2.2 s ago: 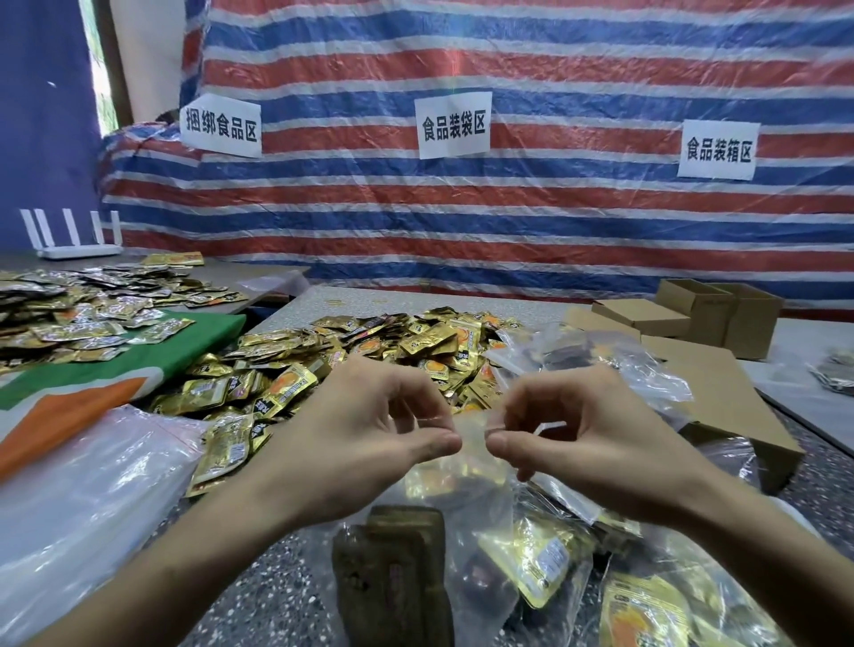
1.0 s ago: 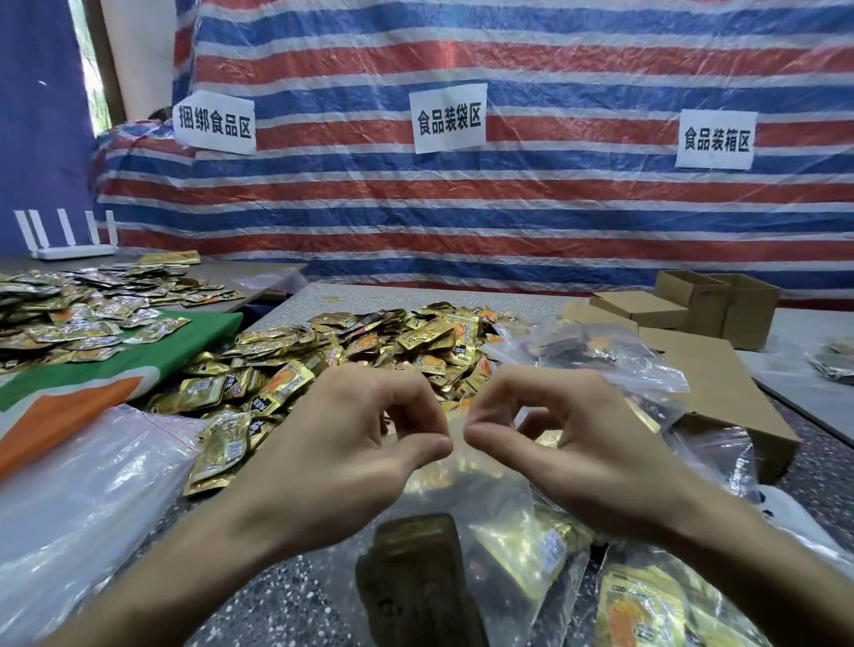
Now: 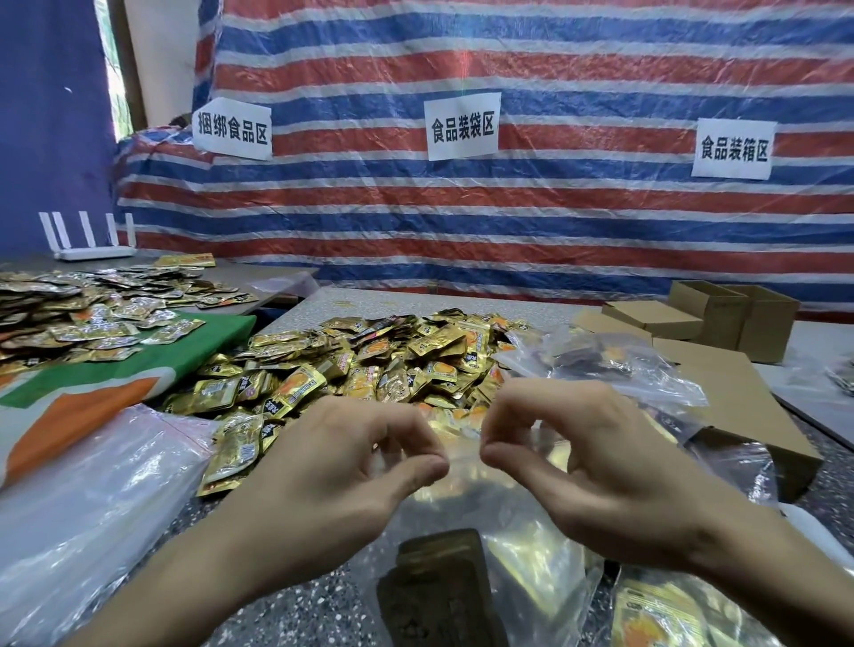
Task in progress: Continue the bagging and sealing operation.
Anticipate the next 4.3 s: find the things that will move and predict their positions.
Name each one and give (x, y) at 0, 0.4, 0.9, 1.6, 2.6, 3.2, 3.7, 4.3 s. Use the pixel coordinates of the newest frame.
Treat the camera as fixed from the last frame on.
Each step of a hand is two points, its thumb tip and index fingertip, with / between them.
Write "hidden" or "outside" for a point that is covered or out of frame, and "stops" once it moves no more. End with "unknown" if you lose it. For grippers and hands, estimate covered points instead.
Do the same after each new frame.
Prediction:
clear zip bag of snack packets: (460, 560) (467, 559) (474, 561) (466, 552) (467, 544) (520, 558) (593, 325) hidden
left hand: (459, 460)/(449, 469) (450, 470)/(446, 459) (440, 471)/(427, 493) (463, 451)/(454, 480) (406, 427)/(405, 452) (587, 430)/(580, 433) (510, 456)/(517, 459) (461, 456)/(468, 463)
right hand: (481, 454)/(494, 464) (473, 457)/(490, 464) (483, 480)/(499, 476) (463, 457)/(474, 466) (582, 482)/(590, 495) (532, 490)/(513, 490) (581, 322)/(593, 324) (526, 363)/(539, 333)

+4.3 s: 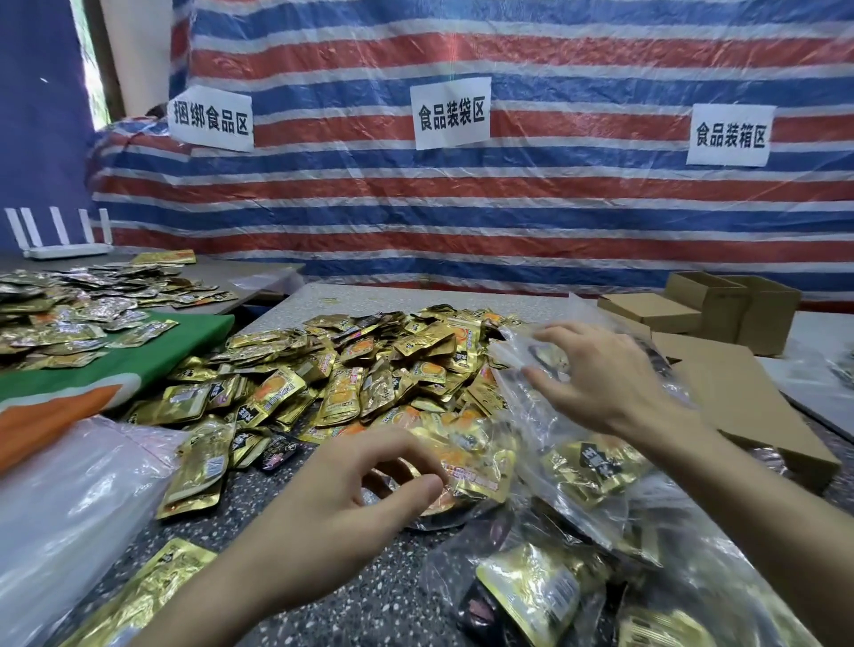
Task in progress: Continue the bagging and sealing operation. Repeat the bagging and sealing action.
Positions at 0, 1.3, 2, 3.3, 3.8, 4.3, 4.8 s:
clear zip bag with red seal: hidden hidden hidden (351, 537) (384, 536) (399, 541) (406, 523)
clear zip bag: hidden hidden hidden (201, 596) (283, 626) stops
left hand: (442, 480)/(450, 489) (155, 483)/(154, 480) (226, 393)/(231, 405) (401, 456)/(404, 469) (395, 476)/(377, 480) (399, 472)/(393, 502) (382, 489)/(392, 490)
right hand: (518, 365)/(532, 331) (395, 436)/(392, 404) (417, 431)/(414, 406) (419, 476)/(410, 493) (418, 467)/(421, 478) (456, 485)/(452, 480) (456, 479)/(468, 429)

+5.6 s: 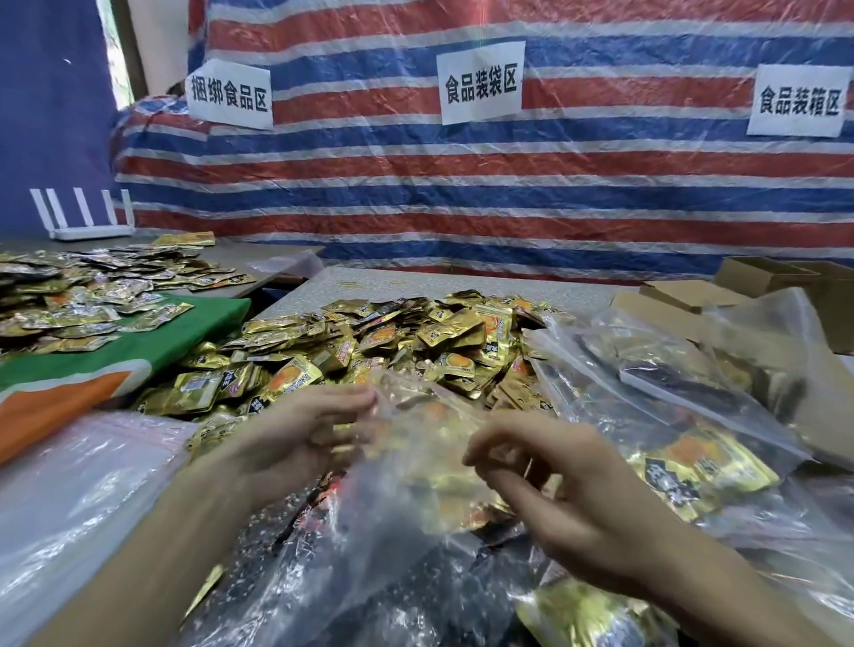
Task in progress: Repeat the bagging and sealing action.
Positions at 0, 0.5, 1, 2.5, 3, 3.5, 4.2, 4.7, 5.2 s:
clear zip bag with red seal: (400, 494) (426, 463) (439, 436) (448, 383) (448, 387) (453, 395) (453, 383) (460, 401) (449, 378)
bunch of gold snack packets: (360, 374) (361, 383) (346, 331) (442, 401) (430, 416) (430, 425) (434, 417) (436, 420) (436, 410)
bunch of gold and black snack packets: (287, 382) (287, 382) hidden hidden (293, 374) (342, 313) (449, 270) (460, 324) (449, 383)
left hand: (378, 407)/(395, 409) (361, 392)/(349, 403) (343, 323)/(327, 302) (417, 288)/(418, 314) (297, 394)/(278, 369) (366, 311)/(339, 298) (465, 293)/(454, 240) (465, 373)/(487, 302) (426, 321)/(428, 289)
right hand: (479, 468)/(467, 462) (470, 460)/(464, 465) (471, 422)/(456, 435) (482, 364)/(476, 368) (480, 390)/(471, 404) (476, 399)/(466, 411) (486, 379)/(472, 386) (493, 368)/(484, 375) (479, 370)/(473, 368)

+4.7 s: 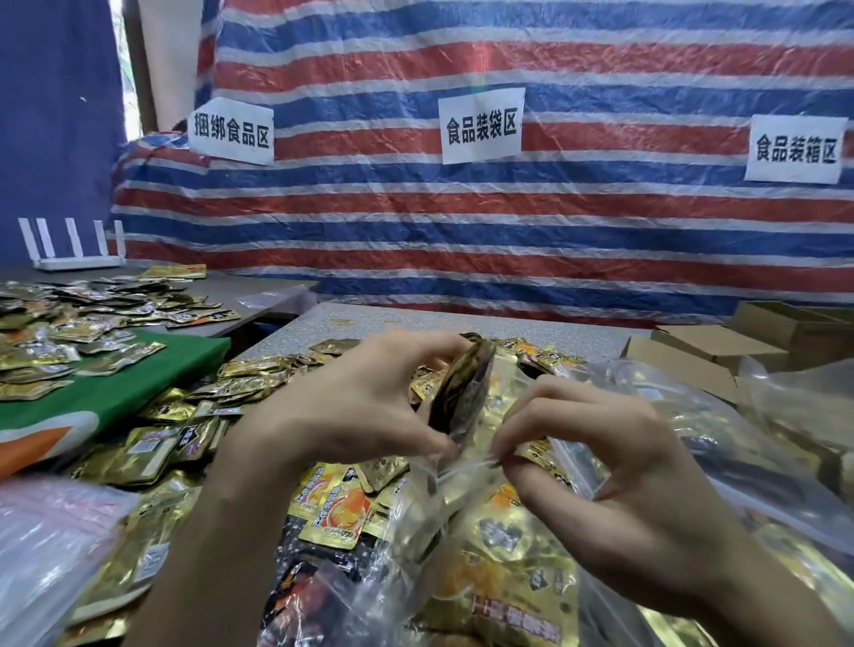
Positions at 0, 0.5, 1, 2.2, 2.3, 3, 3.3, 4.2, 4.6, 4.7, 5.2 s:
clear zip bag with red seal: (460, 514) (450, 477) (442, 499) outside outside outside outside outside outside outside outside
bunch of gold snack packets: (427, 547) (427, 528) (401, 551) outside outside outside outside outside outside outside outside
bunch of gold and black snack packets: (460, 398) (444, 497) (440, 526) outside outside outside outside outside outside outside outside
left hand: (467, 459)/(494, 364) (417, 394)/(420, 350) (487, 415)/(495, 419) (321, 405)/(329, 401) (331, 428)/(339, 424) (315, 481)/(302, 489) (318, 449)/(320, 454) (346, 480)/(339, 495) (327, 502)/(317, 507) (328, 505)/(313, 518) (363, 508)/(340, 531)
right hand: (505, 464)/(494, 475) (487, 471)/(480, 468) (478, 474)/(499, 486) (537, 442)/(515, 444) (552, 472)/(521, 480) (579, 500)/(574, 511) (603, 509)/(594, 526) (339, 471)/(348, 492) (330, 495)/(339, 514) (333, 490)/(347, 505) (337, 505)/(364, 507)

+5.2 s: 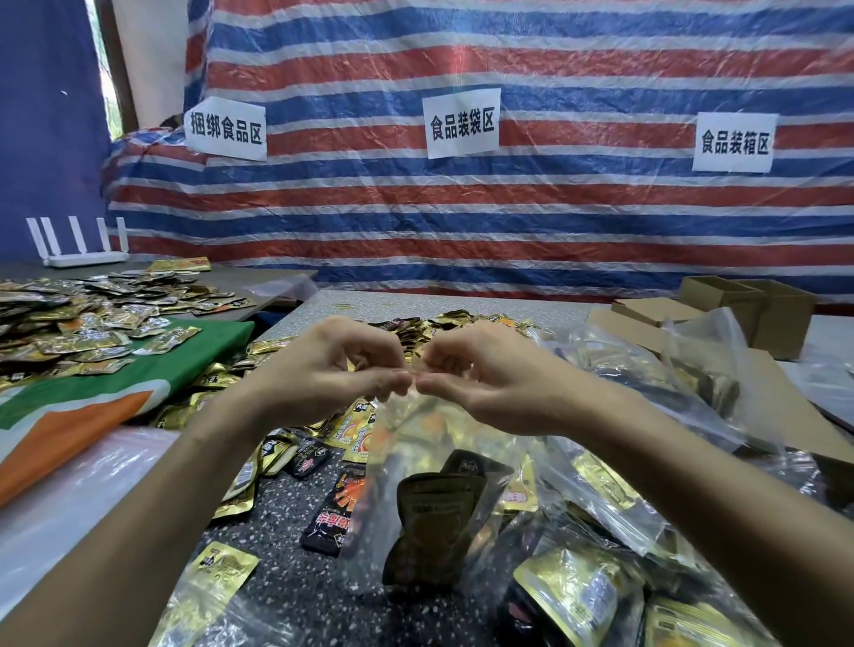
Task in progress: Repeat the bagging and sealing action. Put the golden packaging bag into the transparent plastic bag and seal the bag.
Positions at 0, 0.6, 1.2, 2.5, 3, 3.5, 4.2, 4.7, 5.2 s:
clear zip bag with red seal: (434, 491) (446, 478) (462, 475) (613, 338) (614, 355) stops
clear zip bag: (220, 616) (220, 616) (220, 616) (220, 616) (220, 616) (239, 643) (409, 515) (446, 502) (454, 447)
bunch of gold and black snack packets: (476, 480) (486, 487) (493, 491) hidden hidden hidden hidden hidden hidden
left hand: (420, 381)/(409, 392) (386, 379)/(386, 391) (388, 374)/(389, 386) (440, 321)/(451, 326) (445, 330)/(448, 334) (451, 341)/(450, 342) (421, 388)/(426, 362) (424, 405)/(413, 402) (440, 359)/(450, 400)
right hand: (405, 383)/(415, 390) (497, 393)/(504, 401) (543, 402)/(555, 413) (638, 311)/(655, 340) (549, 388)/(577, 330) outside/(259, 624) (449, 418)/(424, 400) (448, 349)/(475, 392) (432, 386)/(443, 418)

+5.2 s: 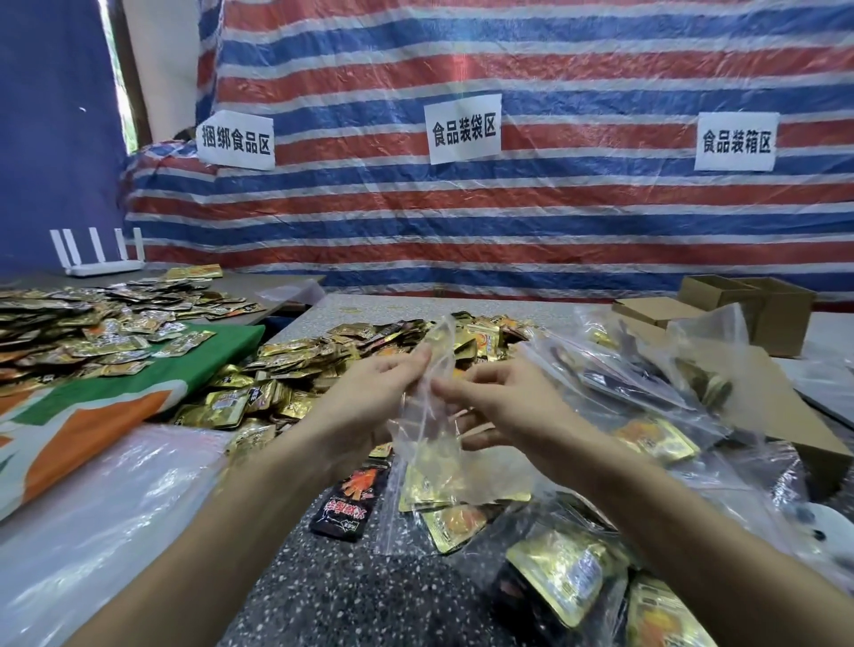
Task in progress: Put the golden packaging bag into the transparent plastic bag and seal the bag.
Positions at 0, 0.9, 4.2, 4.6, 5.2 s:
clear zip bag: (440, 427) (396, 517) hidden hidden (442, 460)
stack of gold snack packets: (248, 456) (248, 456) hidden hidden (420, 538)
gold snack packets with orange print: (447, 343) (447, 343) (447, 343) (451, 339) (398, 319)
left hand: (434, 354)/(444, 392) (391, 464)/(376, 552) (423, 386)/(418, 375) (447, 362)/(434, 333) (381, 309)/(385, 320)
right hand: (426, 378)/(438, 407) (398, 564)/(390, 552) unknown

